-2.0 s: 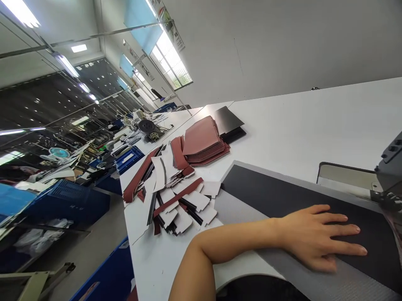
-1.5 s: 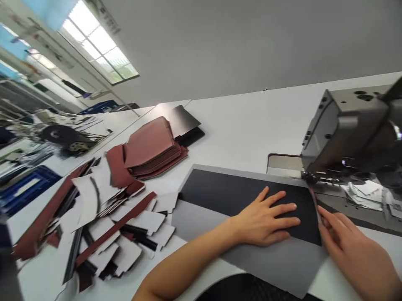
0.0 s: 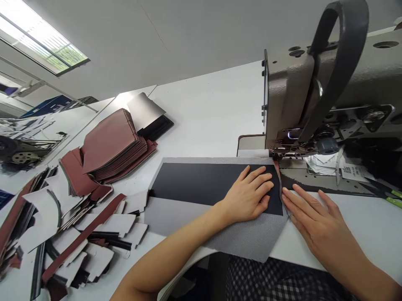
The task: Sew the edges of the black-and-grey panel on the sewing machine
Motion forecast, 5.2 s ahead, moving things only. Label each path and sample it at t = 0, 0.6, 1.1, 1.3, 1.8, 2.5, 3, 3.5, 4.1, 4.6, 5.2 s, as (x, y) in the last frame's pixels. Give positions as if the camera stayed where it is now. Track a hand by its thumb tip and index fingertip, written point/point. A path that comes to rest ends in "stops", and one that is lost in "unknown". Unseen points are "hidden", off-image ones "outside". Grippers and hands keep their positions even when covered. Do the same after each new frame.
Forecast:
black-and-grey panel: (214, 199) (215, 198) (216, 191) (216, 186) (218, 178) (217, 168) (218, 166) (216, 165) stops
left hand: (268, 197)/(273, 187) (267, 198)/(280, 183) (268, 186)/(278, 174) (269, 176)/(276, 167) (268, 177)/(271, 176) (261, 169)/(271, 168) (277, 181)/(272, 180) (270, 172)/(268, 179) (274, 173)/(274, 175) (263, 176)/(276, 174) (261, 176)/(272, 176)
right hand: (296, 214)/(282, 198) (295, 203)/(279, 201) (290, 188)/(277, 190) (288, 179)/(275, 179) (294, 175)/(282, 178) (292, 173)/(275, 167) (286, 168)/(278, 169) (281, 164)/(277, 169) (282, 164)/(279, 168) (285, 164)/(277, 166) (295, 172)/(277, 167)

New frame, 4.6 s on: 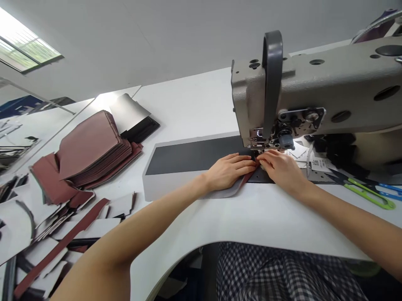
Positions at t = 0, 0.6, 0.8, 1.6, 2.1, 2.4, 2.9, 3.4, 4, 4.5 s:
black-and-grey panel: (200, 166) (199, 164) (201, 160) (201, 159) (202, 159) (202, 158) (201, 187) (203, 188) stops
left hand: (245, 173)/(257, 171) (243, 173)/(254, 172) (242, 167)/(253, 167) (242, 167)/(253, 166) (243, 166)/(253, 165) (243, 165)/(253, 164) (248, 170)/(256, 164) (250, 172)/(258, 165) (251, 167)/(258, 161) (253, 171)/(263, 166)
right hand: (264, 161)/(258, 164) (273, 167)/(258, 164) (271, 164)/(258, 159) (271, 167)/(259, 159) (271, 167)/(259, 159) (269, 166)/(259, 159) (268, 165)/(258, 159) (265, 166)/(258, 162) (268, 164)/(260, 161) (268, 168)/(269, 173)

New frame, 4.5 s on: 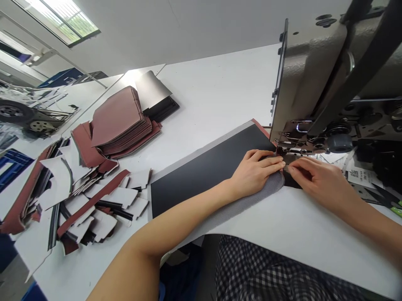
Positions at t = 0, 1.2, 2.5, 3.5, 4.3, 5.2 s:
black-and-grey panel: (217, 180) (217, 166) (220, 152) (243, 210) (241, 203) (243, 208)
left hand: (272, 170)/(284, 165) (269, 173)/(280, 175) (266, 150)/(275, 154) (259, 150)/(263, 148) (256, 141)/(258, 139) (273, 193)/(278, 190)
right hand: (291, 169)/(291, 175) (296, 171)/(279, 168) (294, 169)/(281, 163) (292, 176)/(279, 167) (336, 153)/(328, 149) (376, 156)/(368, 159)

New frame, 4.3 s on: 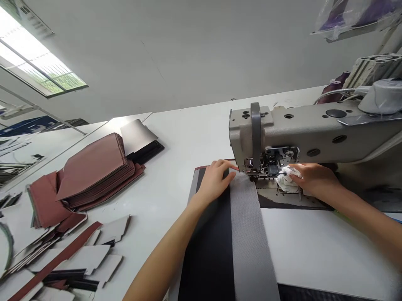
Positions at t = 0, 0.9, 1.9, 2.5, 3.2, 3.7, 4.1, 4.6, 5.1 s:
black-and-grey panel: (226, 234) (228, 238) (227, 248) (230, 247) (230, 247) (221, 235) (221, 231) (221, 229) (222, 220)
small black fabric tab: hidden hidden (264, 204) (261, 203) (259, 204) (255, 191) (258, 187) (258, 187) (255, 178)
left hand: (232, 172)/(235, 170) (251, 216)/(256, 213) (254, 217)/(255, 207) (256, 224)/(260, 209) (256, 222)/(258, 211) (249, 204)/(253, 196) (249, 199)/(254, 191) (248, 200)/(253, 192) (247, 191)/(251, 185)
right hand: (293, 173)/(289, 170) (315, 172)/(314, 175) (269, 198)/(271, 207) (263, 197)/(263, 204) (270, 211)/(261, 210) (263, 198)/(253, 196) (285, 179)/(282, 180) (280, 198)/(267, 198) (266, 190)/(254, 185)

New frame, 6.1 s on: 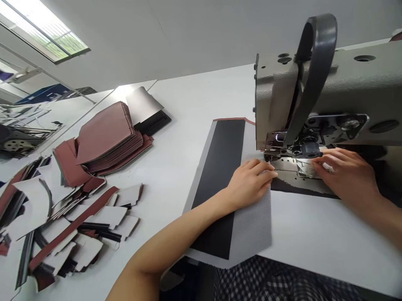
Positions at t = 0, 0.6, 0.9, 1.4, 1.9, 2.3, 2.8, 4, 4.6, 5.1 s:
black-and-grey panel: (231, 191) (232, 192) (232, 190) (232, 188) (232, 188) (233, 172) stops
white printed label: hidden (300, 172) (263, 174) (264, 168) (264, 168) (264, 159) hidden (257, 150) stops
small black fabric tab: hidden hidden hidden hidden hidden hidden hidden (273, 176) (271, 167) (273, 167)
green thread snips: (387, 210) (387, 210) (387, 210) (387, 210) (387, 210) (387, 210) (387, 210) (387, 210) (387, 210) (357, 186)
left hand: (270, 179)/(275, 177) (293, 179)/(289, 176) (259, 171)/(260, 169) (262, 183)/(266, 173) (261, 180)/(266, 172) (260, 164)/(264, 160) (266, 174)/(270, 171) (269, 180)/(268, 178) (264, 184)/(267, 170) (264, 183)/(268, 170)
right hand: (316, 161)/(316, 165) (309, 179)/(304, 177) (291, 186)/(281, 180) (285, 176)/(270, 173) (283, 174)/(264, 168) (282, 174)/(267, 170) (372, 171)/(344, 165) (277, 172)/(273, 177) (275, 162)/(276, 169) unknown

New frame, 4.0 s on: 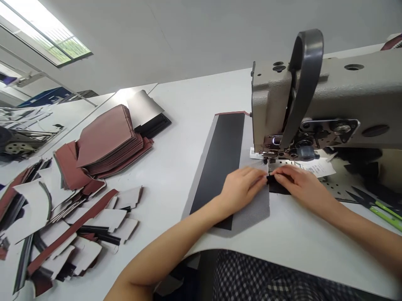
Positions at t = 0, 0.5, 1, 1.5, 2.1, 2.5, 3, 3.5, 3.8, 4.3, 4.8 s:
black-and-grey panel: (229, 174) (231, 174) (230, 172) (231, 171) (232, 173) (233, 169) (234, 159) (235, 153) (233, 152) stops
white printed label: (256, 153) (255, 153) (255, 153) (255, 153) (254, 154) (254, 151) (254, 143) (253, 137) stops
small black fabric tab: (271, 178) (270, 169) (271, 169) (271, 168) (266, 169) (267, 165) hidden hidden hidden hidden hidden
green thread snips: (384, 213) (384, 213) (354, 188) (334, 173) (314, 172) stops
left hand: (267, 182)/(266, 181) (263, 186)/(266, 173) (262, 185)/(267, 172) (263, 185)/(266, 174) (262, 186)/(264, 174) (263, 182)/(264, 171) (261, 170)/(262, 163) (260, 160)/(260, 159) (247, 159)/(249, 153) (251, 185)/(250, 189) (252, 186)/(262, 183)
right hand: (275, 174)/(272, 180) (274, 165)/(275, 171) unknown

